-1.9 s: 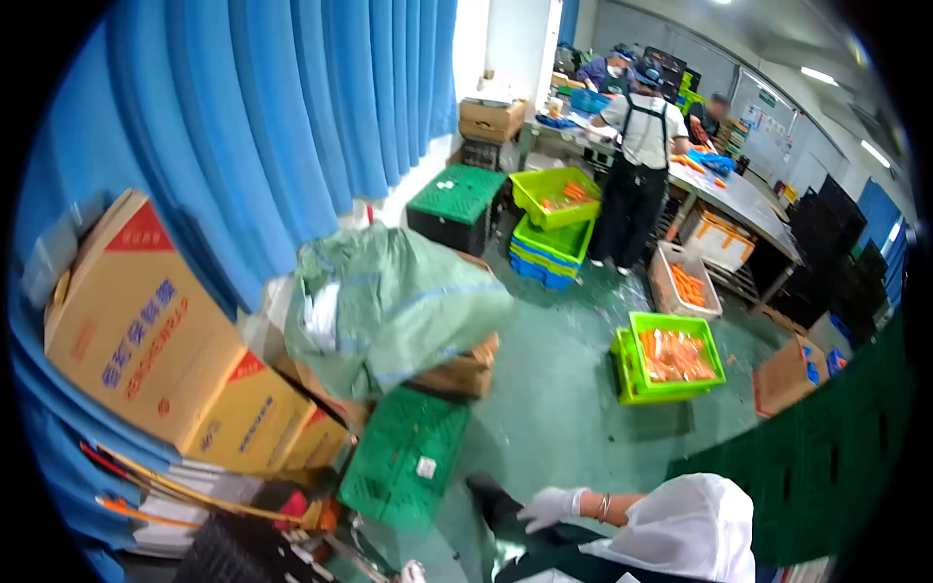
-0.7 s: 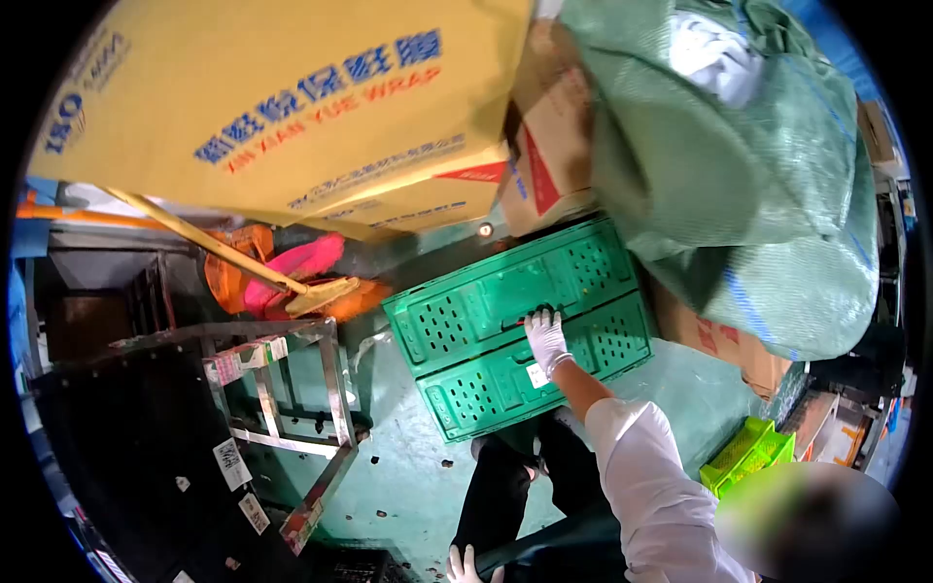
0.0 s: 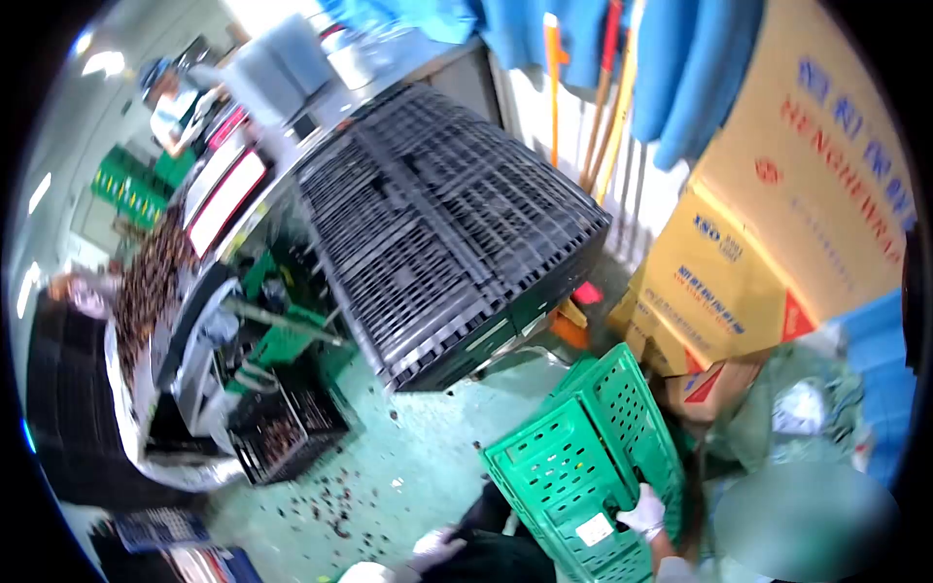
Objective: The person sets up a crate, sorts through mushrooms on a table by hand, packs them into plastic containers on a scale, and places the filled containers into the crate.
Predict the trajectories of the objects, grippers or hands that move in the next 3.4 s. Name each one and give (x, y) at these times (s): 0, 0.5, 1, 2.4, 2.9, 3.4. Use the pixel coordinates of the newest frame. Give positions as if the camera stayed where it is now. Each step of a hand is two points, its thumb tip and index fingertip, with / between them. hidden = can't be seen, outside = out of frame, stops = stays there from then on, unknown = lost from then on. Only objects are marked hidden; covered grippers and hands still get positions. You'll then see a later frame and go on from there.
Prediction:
green plastic crate with hinged lid: (586, 474) (611, 455) (369, 266) hidden hidden (338, 161)
left hand: (463, 544)/(456, 526) (382, 570)/(386, 572) (263, 464)/(270, 465) unknown
right hand: (616, 516)/(638, 488) (623, 546)/(683, 495) (420, 289)/(463, 185) unknown

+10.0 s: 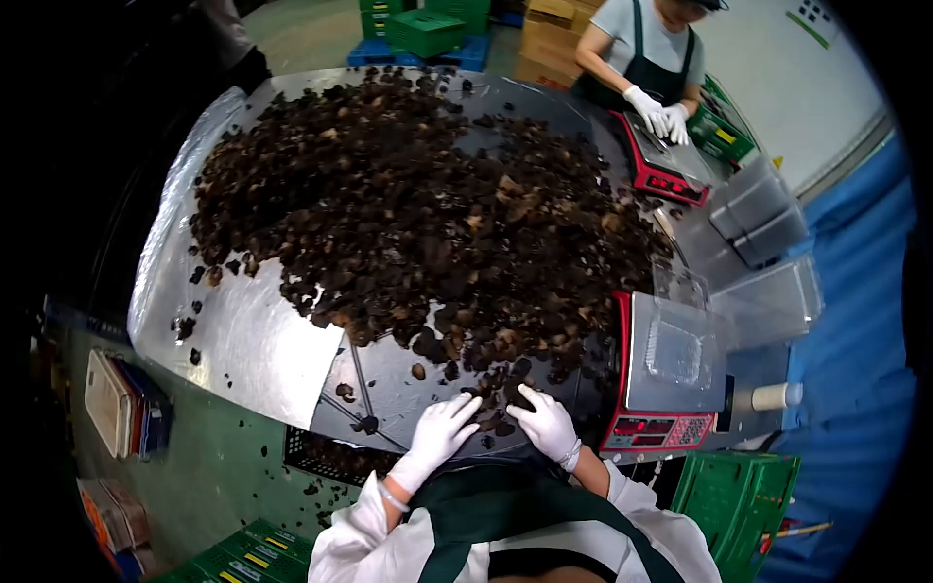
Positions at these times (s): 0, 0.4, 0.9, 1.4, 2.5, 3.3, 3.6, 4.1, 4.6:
small bunch of mushroom scraps: hidden hidden hidden hidden (416, 406) (357, 420) (359, 428) (344, 447) hidden
left hand: (475, 425)/(476, 397) (493, 412)/(492, 390) (505, 382)/(494, 373) (331, 416)/(327, 415) (421, 406)/(423, 395) (337, 414)/(358, 407) (338, 415)/(363, 407) (329, 437)/(343, 426) (361, 428)/(356, 413)
right hand: (523, 418)/(514, 406) (544, 368)/(551, 332) (566, 406)/(560, 394) (548, 418)/(561, 383) (467, 417)/(473, 390) (461, 415)/(455, 408) (460, 417)/(447, 399) (428, 440)/(425, 434) (500, 401)/(495, 373)

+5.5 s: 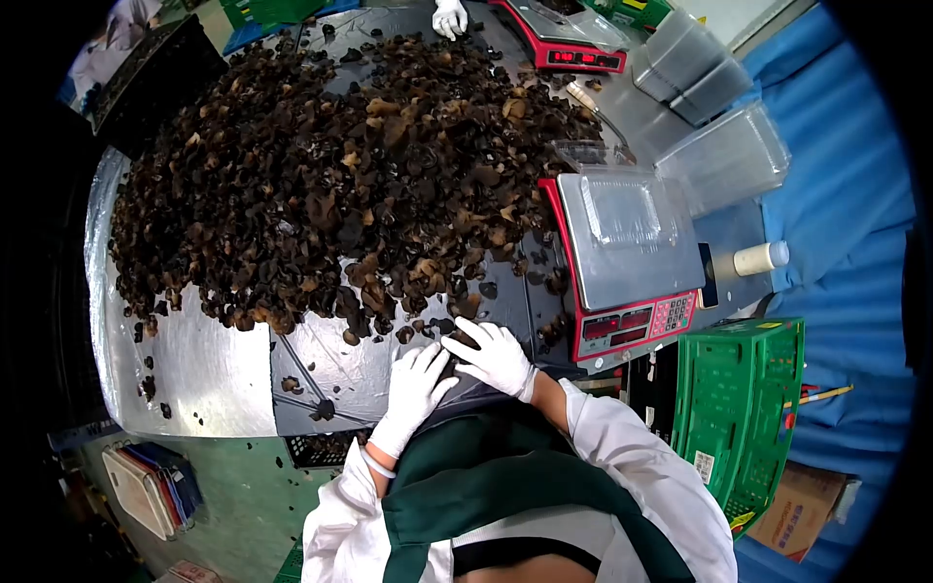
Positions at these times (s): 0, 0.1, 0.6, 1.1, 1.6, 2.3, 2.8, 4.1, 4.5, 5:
clear plastic clamshell container: (612, 192) (612, 192) (612, 192) (612, 192) (612, 192) (653, 210) stops
large handful of dark mushrooms: (461, 338) (459, 332) (505, 327) (597, 244) (642, 215) (657, 240) (665, 241) stops
small handful of dark mushrooms: hidden (431, 347) (423, 331) (485, 273) (630, 197) hidden hidden hidden hidden hidden
left hand: (455, 383)/(444, 350) (453, 376)/(446, 351) (387, 326)/(417, 309) (430, 268)/(476, 243) (630, 195)/(627, 173) (540, 338)/(540, 309) (343, 326)/(344, 314) (359, 242)/(343, 210) (418, 322)/(408, 299) (382, 304)/(382, 293)
right hand: (459, 370)/(444, 338) (459, 361)/(446, 337) (526, 297)/(492, 283) (632, 214)/(606, 189) (658, 188)/(655, 185) (684, 261)/(692, 232) (510, 384)/(497, 341) (422, 198)/(415, 168) (444, 327)/(425, 307) (452, 273)/(459, 211)

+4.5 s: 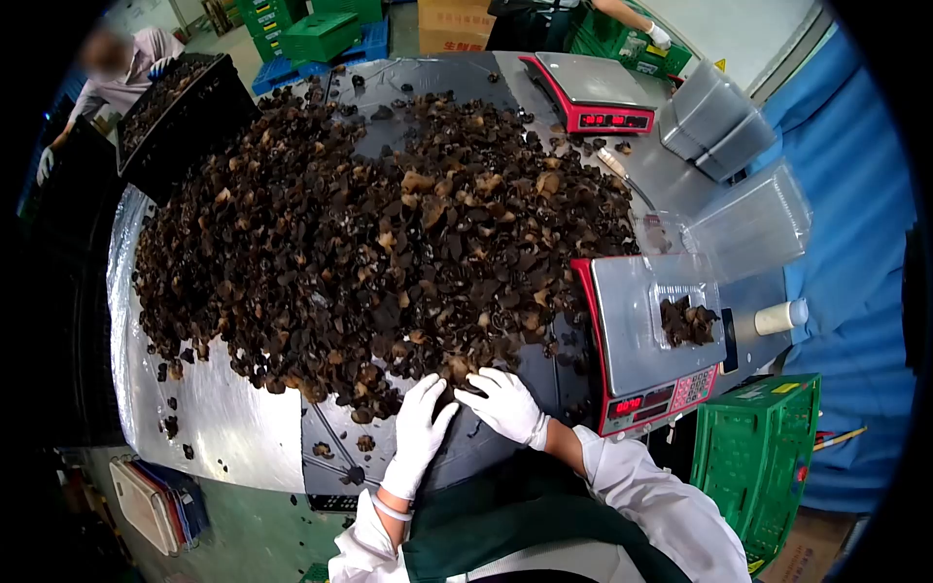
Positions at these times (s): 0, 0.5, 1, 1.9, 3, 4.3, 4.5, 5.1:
large handful of dark mushrooms: hidden hidden (500, 405) (492, 411) (529, 392) (691, 306) (688, 313) (692, 315)
small handful of dark mushrooms: hidden hidden (438, 423) (461, 412) (443, 416) (687, 316) hidden hidden
left hand: (452, 404)/(442, 383) (417, 385)/(416, 373) (423, 431)/(423, 417) (445, 408)/(445, 376) (423, 408)/(438, 390) (692, 363)/(697, 333) (581, 410)/(573, 390) (469, 449)/(467, 433)
right hand: (475, 408)/(458, 390) (486, 361)/(495, 301) (537, 401)/(529, 388) (488, 436)/(491, 373) (546, 370)/(511, 364) (710, 309)/(711, 289) (712, 320)/(713, 300) (500, 411)/(487, 393)

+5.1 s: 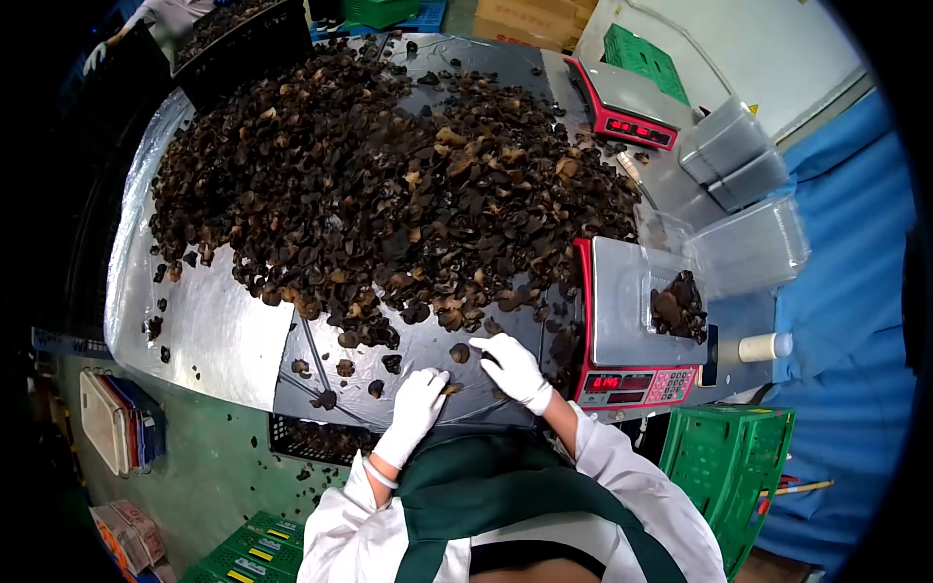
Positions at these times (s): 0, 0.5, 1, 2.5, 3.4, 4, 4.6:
left hand: (446, 393)/(447, 375) (464, 370)/(466, 345) (455, 386)/(456, 370) (423, 249)/(402, 210) (434, 321)/(445, 299) (423, 406)/(425, 383) (429, 404)/(437, 392)
right hand: (484, 359)/(475, 338) (527, 365)/(529, 351) (489, 365)/(485, 356) (501, 238)/(528, 198) (488, 336)/(475, 302) (505, 405)/(499, 393) (513, 396)/(516, 374)

